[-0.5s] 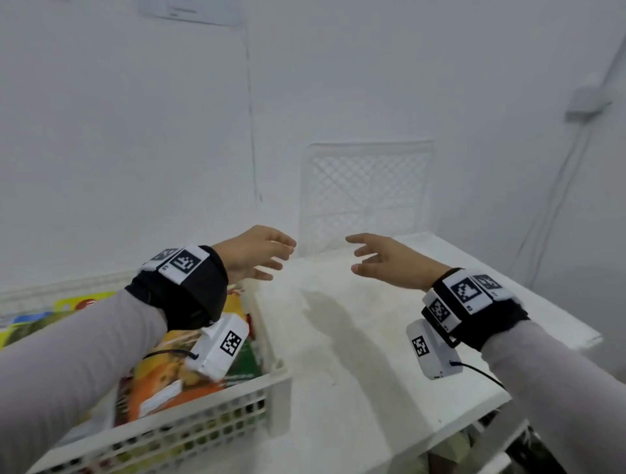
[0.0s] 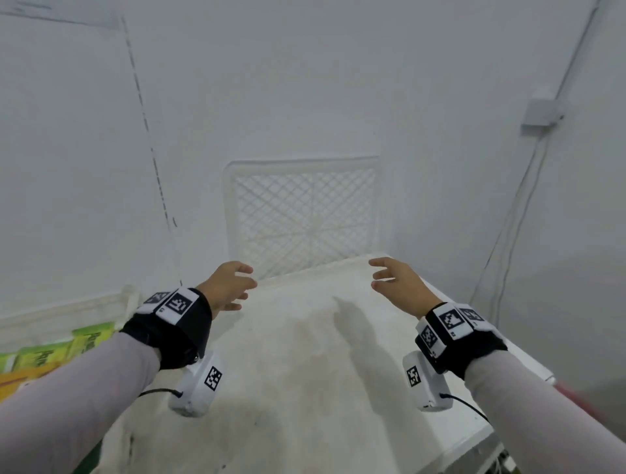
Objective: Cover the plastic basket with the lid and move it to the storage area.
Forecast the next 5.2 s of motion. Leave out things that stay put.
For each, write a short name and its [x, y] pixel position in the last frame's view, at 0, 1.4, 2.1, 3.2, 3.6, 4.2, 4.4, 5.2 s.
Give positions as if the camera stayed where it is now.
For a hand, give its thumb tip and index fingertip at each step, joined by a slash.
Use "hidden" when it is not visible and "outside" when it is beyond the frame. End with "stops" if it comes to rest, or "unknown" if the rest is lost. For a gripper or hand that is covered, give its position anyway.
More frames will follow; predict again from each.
translucent white lattice lid: [306, 219] [322, 215] [283, 189] outside outside outside outside outside
left hand: [255, 283]/[252, 272] [238, 257]/[227, 249] [157, 211]/[130, 204] outside outside outside outside outside
right hand: [372, 282]/[368, 263] [379, 225]/[385, 215] [364, 190]/[360, 185] [247, 167]/[214, 196] [199, 214]/[165, 239] [78, 384]/[116, 335] [115, 386]/[138, 339] [112, 364]/[125, 379]

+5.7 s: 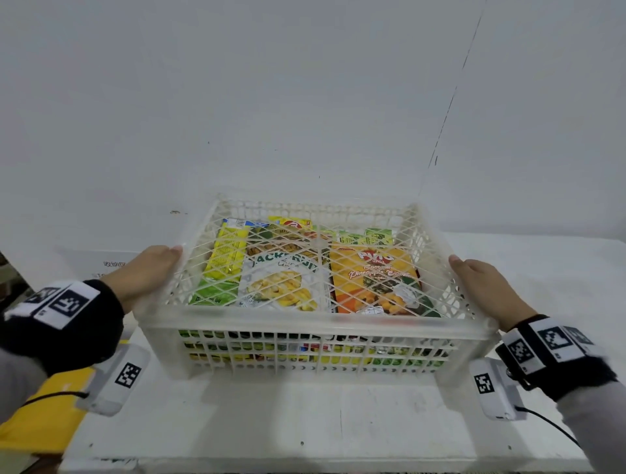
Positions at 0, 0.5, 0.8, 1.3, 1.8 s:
translucent white lattice lid: [319, 262] [280, 264] [183, 258] [8, 246] outside
white plastic basket of snacks: [317, 298] [291, 303] [225, 297] [99, 296] [51, 293]
left hand: [186, 245]/[183, 268] [136, 243]/[128, 269] [36, 230]/[21, 255] outside outside
right hand: [451, 254]/[462, 282] [417, 256]/[438, 287] [335, 249]/[348, 285] [148, 244]/[169, 282] [87, 247]/[80, 257]

